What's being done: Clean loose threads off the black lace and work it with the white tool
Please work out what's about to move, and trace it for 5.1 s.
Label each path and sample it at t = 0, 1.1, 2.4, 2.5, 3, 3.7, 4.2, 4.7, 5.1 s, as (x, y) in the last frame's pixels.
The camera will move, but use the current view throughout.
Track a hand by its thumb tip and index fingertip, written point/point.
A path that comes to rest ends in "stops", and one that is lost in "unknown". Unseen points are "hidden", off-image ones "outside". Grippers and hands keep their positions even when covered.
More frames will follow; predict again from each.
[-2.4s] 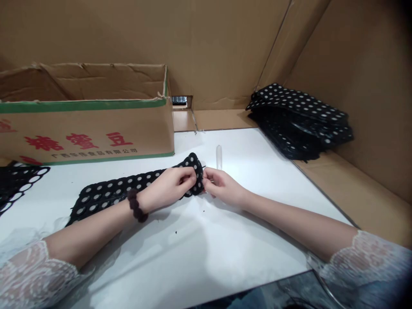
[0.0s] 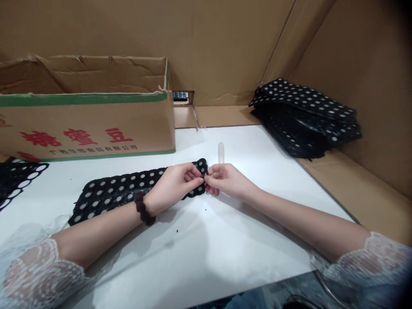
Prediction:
left hand: (203, 180)/(202, 179) (205, 182)/(201, 180) (193, 179)/(195, 177) (194, 178)/(196, 176) (188, 169)/(194, 165) (201, 175)/(199, 173) (200, 178)/(199, 177) (193, 177)/(198, 174) (197, 179)/(199, 181)
right hand: (203, 180)/(210, 182) (209, 185)/(211, 184) (213, 185)/(212, 184) (209, 181)/(209, 183) (206, 180)/(213, 179) (204, 178)/(211, 185) (204, 179)/(212, 185) (205, 179)/(211, 185) (204, 173)/(212, 181)

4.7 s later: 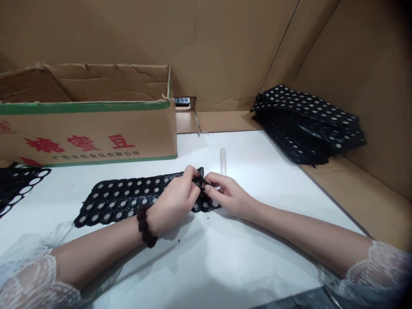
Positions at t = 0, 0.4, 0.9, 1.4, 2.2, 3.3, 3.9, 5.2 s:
black perforated lace strip: (144, 197) (143, 196) (141, 191) (144, 189) (148, 189) (150, 190) stops
left hand: (195, 185)/(200, 181) (200, 187)/(201, 188) (190, 176)/(195, 175) (189, 171)/(196, 161) (206, 185)/(210, 183) (202, 188)/(206, 180) (205, 188)/(207, 182) (203, 188)/(206, 185)

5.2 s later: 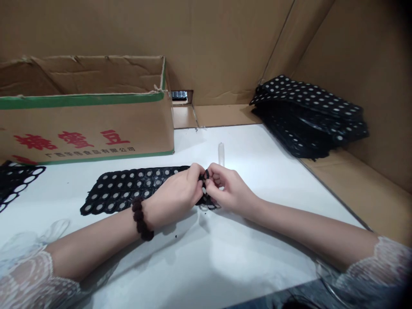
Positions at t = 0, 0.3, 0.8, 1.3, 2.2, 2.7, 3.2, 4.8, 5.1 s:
black perforated lace strip: (146, 186) (146, 185) (161, 187) (153, 190) (150, 182) (154, 190) (155, 190) (158, 191) (152, 184)
left hand: (199, 183)/(203, 180) (198, 181)/(202, 177) (137, 127)/(147, 114) (86, 58)/(84, 76) (195, 186)/(188, 191) (106, 105)/(117, 111) unknown
right hand: (209, 183)/(212, 186) (208, 185)/(211, 186) (214, 170)/(216, 175) (203, 178)/(207, 177) (203, 184)/(207, 186) (203, 178)/(207, 182) (204, 188)/(215, 195) (201, 201)/(213, 208) (199, 190)/(206, 207)

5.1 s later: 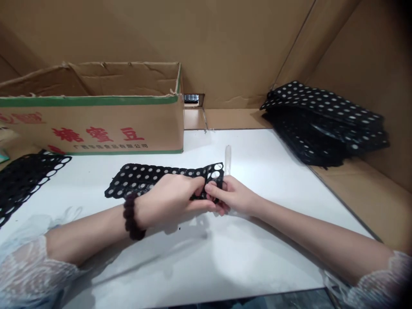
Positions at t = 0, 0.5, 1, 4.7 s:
black perforated lace strip: (162, 177) (164, 174) (165, 183) (176, 189)
left hand: (211, 200)/(194, 197) (203, 189)/(196, 193) (99, 74)/(95, 70) unknown
right hand: (204, 186)/(210, 204) (206, 183)/(212, 199) (210, 184)/(210, 183) (211, 179)/(215, 184)

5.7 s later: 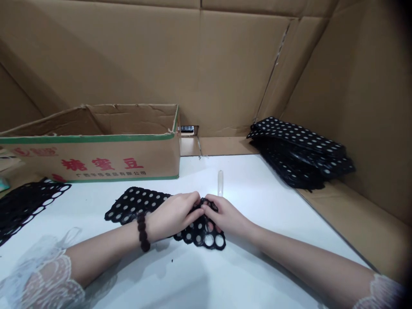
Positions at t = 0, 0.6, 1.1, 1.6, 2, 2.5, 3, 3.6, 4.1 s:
black perforated lace strip: (164, 213) (172, 219) (165, 211) (173, 215) (170, 214) (173, 222) (174, 224) (171, 221) (174, 218)
small black ring: hidden (185, 187) (170, 172) (155, 156) hidden hidden hidden hidden hidden
left hand: (199, 206)/(195, 208) (181, 188)/(178, 191) (200, 216)/(194, 217) (154, 162)/(152, 163) (119, 127)/(116, 121) (201, 212)/(191, 211) (196, 209)/(191, 213) (195, 211)/(190, 214) (158, 162)/(159, 162)
right hand: (201, 206)/(204, 212) (200, 205)/(205, 209) (201, 210)/(207, 201) (211, 210)/(211, 201) (203, 203)/(205, 201) (200, 209)/(203, 216) (200, 210)/(202, 214) (201, 213)/(196, 213) (201, 212)/(201, 215)

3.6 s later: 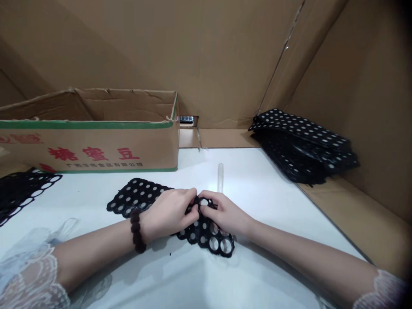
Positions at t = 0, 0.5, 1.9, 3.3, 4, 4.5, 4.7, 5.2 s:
black perforated lace strip: (171, 215) (174, 211) (164, 203) (166, 204) (177, 215) stops
left hand: (195, 205)/(189, 207) (156, 153)/(158, 153) (194, 207)/(184, 209) (180, 198)/(179, 204) (195, 204)/(188, 211) (197, 211)/(192, 219) (186, 199)/(181, 210) (185, 208)/(178, 217)
right hand: (201, 207)/(196, 207) (201, 205)/(202, 208) (197, 209)/(200, 210) (198, 209)/(205, 214) (201, 212)/(208, 218) (199, 203)/(203, 219) (196, 204)/(203, 217) (201, 231)/(210, 230)

